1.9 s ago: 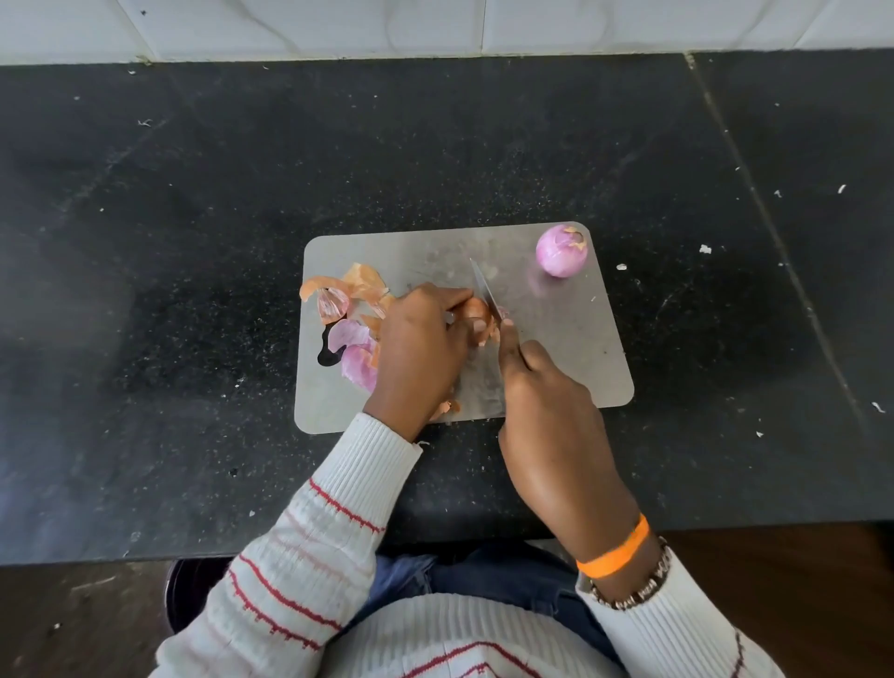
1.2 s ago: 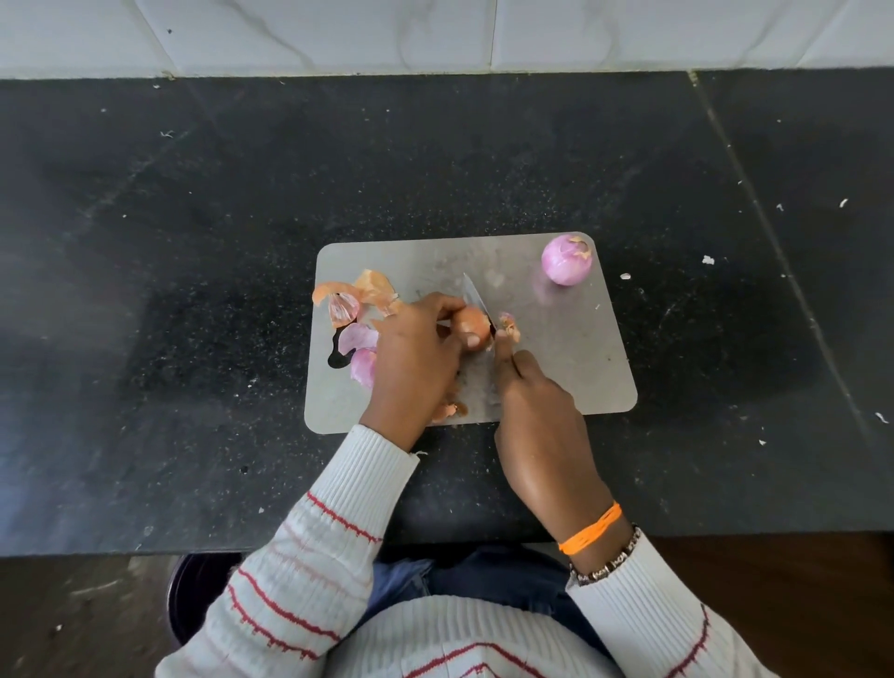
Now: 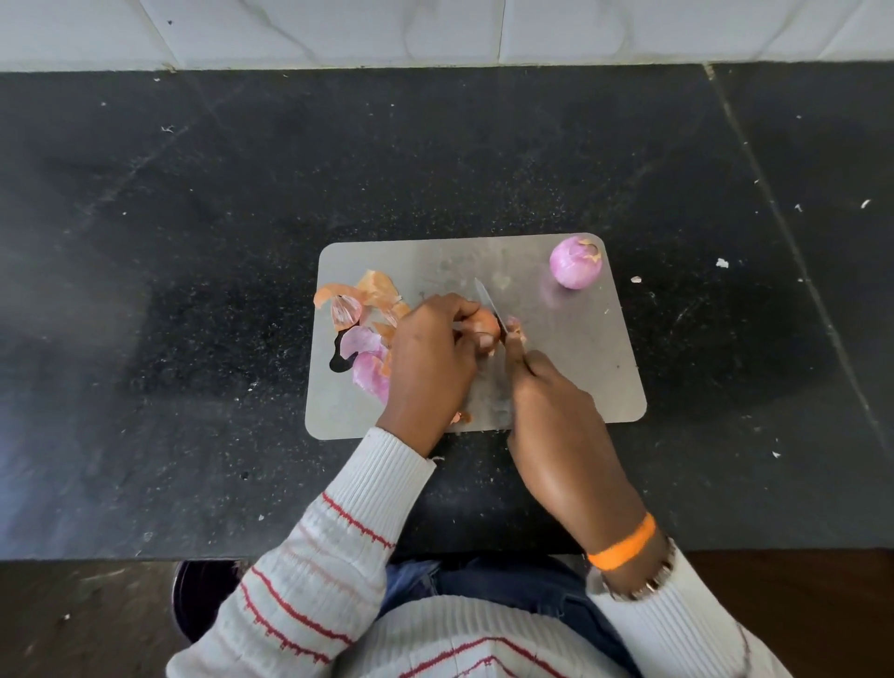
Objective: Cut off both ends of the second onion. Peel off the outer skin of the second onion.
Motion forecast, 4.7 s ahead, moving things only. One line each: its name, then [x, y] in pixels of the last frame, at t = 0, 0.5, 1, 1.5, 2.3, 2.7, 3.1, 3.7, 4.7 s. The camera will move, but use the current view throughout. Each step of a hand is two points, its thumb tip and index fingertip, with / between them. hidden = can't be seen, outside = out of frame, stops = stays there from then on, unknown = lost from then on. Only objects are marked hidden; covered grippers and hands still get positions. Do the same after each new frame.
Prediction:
brown-skinned onion: [483, 327] [478, 320] [485, 315] [504, 325] [497, 295] [482, 318] [486, 331] [498, 344] [520, 340]
black-handled knife: [500, 324] [531, 345] [535, 341] [544, 328] [537, 340] [547, 324] [518, 331] [504, 306] [504, 306]
left hand: [465, 333]/[481, 313] [463, 326]/[467, 291] [499, 320]/[489, 282] [499, 329]/[510, 313] [490, 299]/[505, 294] [473, 315]/[493, 307] [467, 320]/[487, 326] [484, 354]/[507, 304] [452, 329]/[475, 325]
right hand: [522, 395]/[510, 316] [532, 381]/[535, 315] [527, 368]/[533, 309] [549, 357]/[542, 295] [543, 382]/[531, 328] [566, 351]/[543, 295] [542, 349]/[536, 323] [480, 371]/[495, 316] [490, 358]/[516, 315]

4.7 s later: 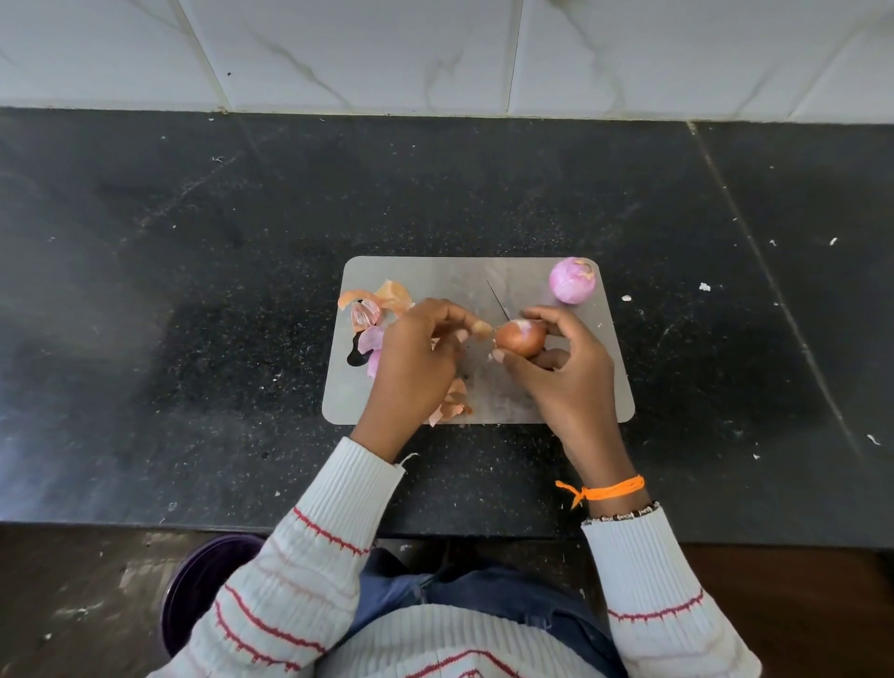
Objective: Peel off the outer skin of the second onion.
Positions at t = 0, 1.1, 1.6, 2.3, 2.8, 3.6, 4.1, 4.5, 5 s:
left hand: [460, 327]/[481, 324] [498, 351]/[508, 320] [507, 344]/[498, 332] [504, 358]/[500, 355] [477, 329]/[490, 314] [500, 340]/[497, 331] [483, 351]/[483, 346] [499, 335]/[496, 322] [487, 331]/[484, 328]
right hand: [493, 353]/[517, 316] [502, 362]/[513, 324] [500, 364]/[520, 327] [505, 364]/[520, 338] [507, 373]/[524, 330] [500, 364]/[519, 321] [496, 364]/[516, 321] stops

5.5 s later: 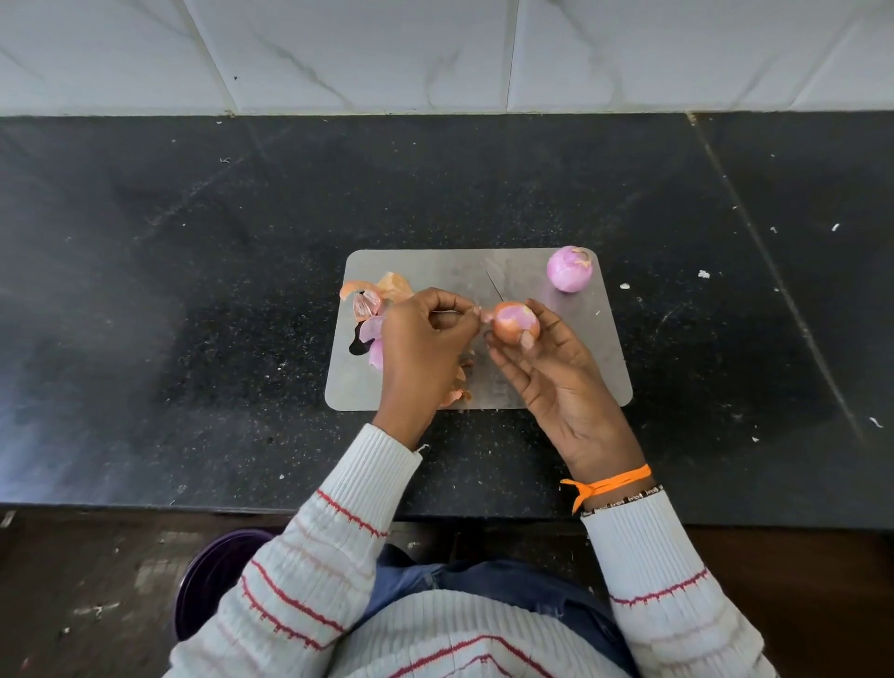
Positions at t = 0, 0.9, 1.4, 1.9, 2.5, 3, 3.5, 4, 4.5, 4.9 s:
brown-skinned onion: [514, 323] [504, 325] [502, 326] [513, 320] [501, 331] [502, 328] [491, 340] [504, 329] [505, 328] [512, 327]
left hand: [470, 308]/[471, 307] [478, 314]/[482, 312] [469, 320]/[473, 317] [472, 307]/[478, 299] [472, 310]/[477, 315] [447, 299]/[460, 299] [473, 310]/[472, 317] [488, 312]/[481, 301] [444, 313]/[452, 311] [488, 325]/[497, 311]
right hand: [522, 335]/[512, 303] [477, 346]/[507, 305] [486, 348]/[503, 304] [490, 342]/[512, 295] [478, 349]/[501, 310] [488, 352]/[497, 303] [477, 366]/[485, 317] [478, 348]/[505, 308] [485, 350]/[510, 305] [488, 347]/[509, 307]

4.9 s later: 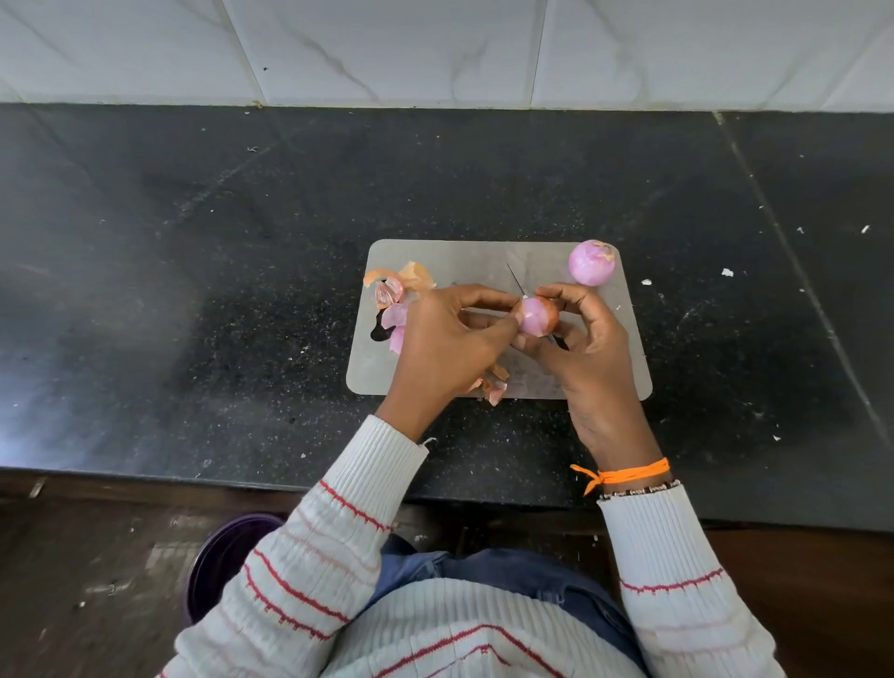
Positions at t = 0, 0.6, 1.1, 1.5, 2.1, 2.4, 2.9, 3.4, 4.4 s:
brown-skinned onion: [535, 316] [527, 319] [530, 320] [524, 317] [512, 308] [514, 310] [509, 318] [508, 313] [506, 306]
left hand: [512, 312]/[521, 299] [492, 313]/[504, 308] [503, 318]/[507, 312] [500, 320]/[498, 314] [508, 324]/[500, 290] [521, 333]/[512, 287] [519, 336]/[509, 291] [509, 329]/[506, 289] [498, 295]/[518, 309]
right hand: [511, 335]/[533, 296] [503, 343]/[523, 299] [504, 341]/[526, 300] [502, 334]/[523, 294] [531, 322]/[530, 284] [526, 315]/[534, 298] [525, 319]/[526, 313] [539, 311]/[538, 304] [526, 300]/[527, 297]

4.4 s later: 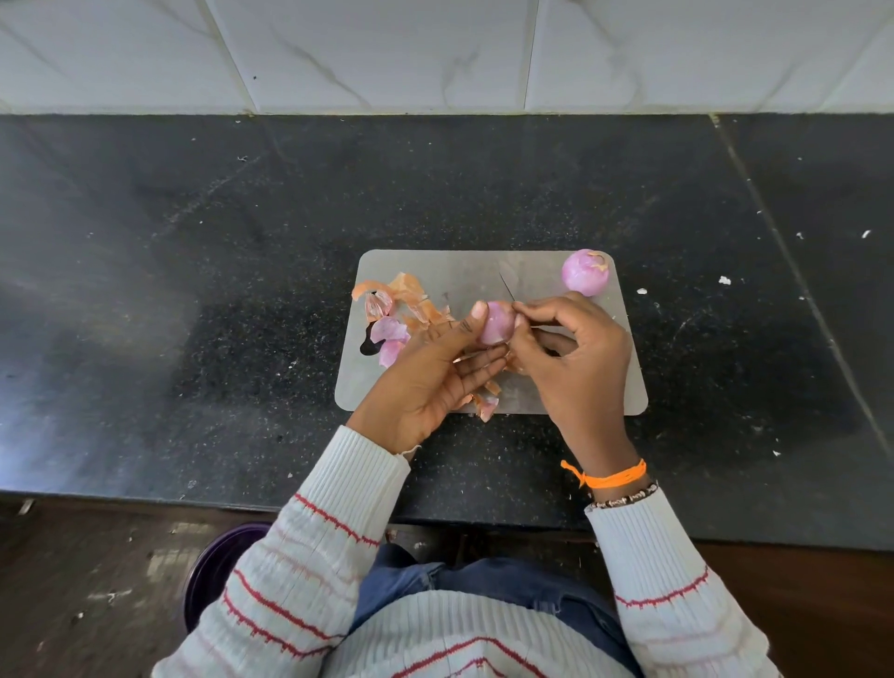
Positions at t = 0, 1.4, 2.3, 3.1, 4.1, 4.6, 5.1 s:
brown-skinned onion: [494, 322] [488, 320] [484, 316] [479, 331] [477, 339] [476, 339] [484, 342]
left hand: [487, 310]/[507, 325] [482, 309]/[495, 323] [475, 296]/[497, 325] [482, 299]/[488, 331] [484, 305]/[485, 328] [483, 307]/[485, 332] [485, 310]/[491, 338]
right hand: [515, 315]/[517, 312] [517, 323]/[511, 312] [526, 320]/[529, 315] [504, 320]/[501, 319] [491, 327]/[495, 325] [493, 328]/[496, 328] [506, 328]/[504, 328]

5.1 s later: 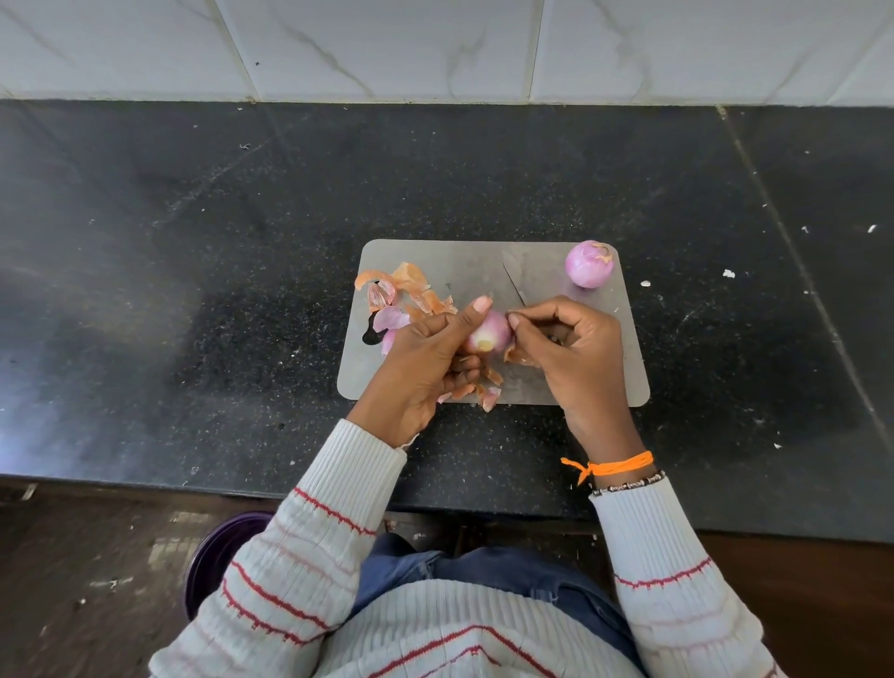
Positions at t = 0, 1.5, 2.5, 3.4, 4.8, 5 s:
left hand: [490, 299]/[494, 327] [490, 301]/[496, 320] [497, 327]/[501, 290] [488, 361]/[504, 302] [487, 328]/[490, 314] [484, 325]/[493, 314]
right hand: [510, 318]/[507, 318] [518, 309]/[513, 303] [508, 307]/[515, 294] [530, 298]/[513, 297] [500, 315]/[500, 319] [508, 311]/[510, 315]

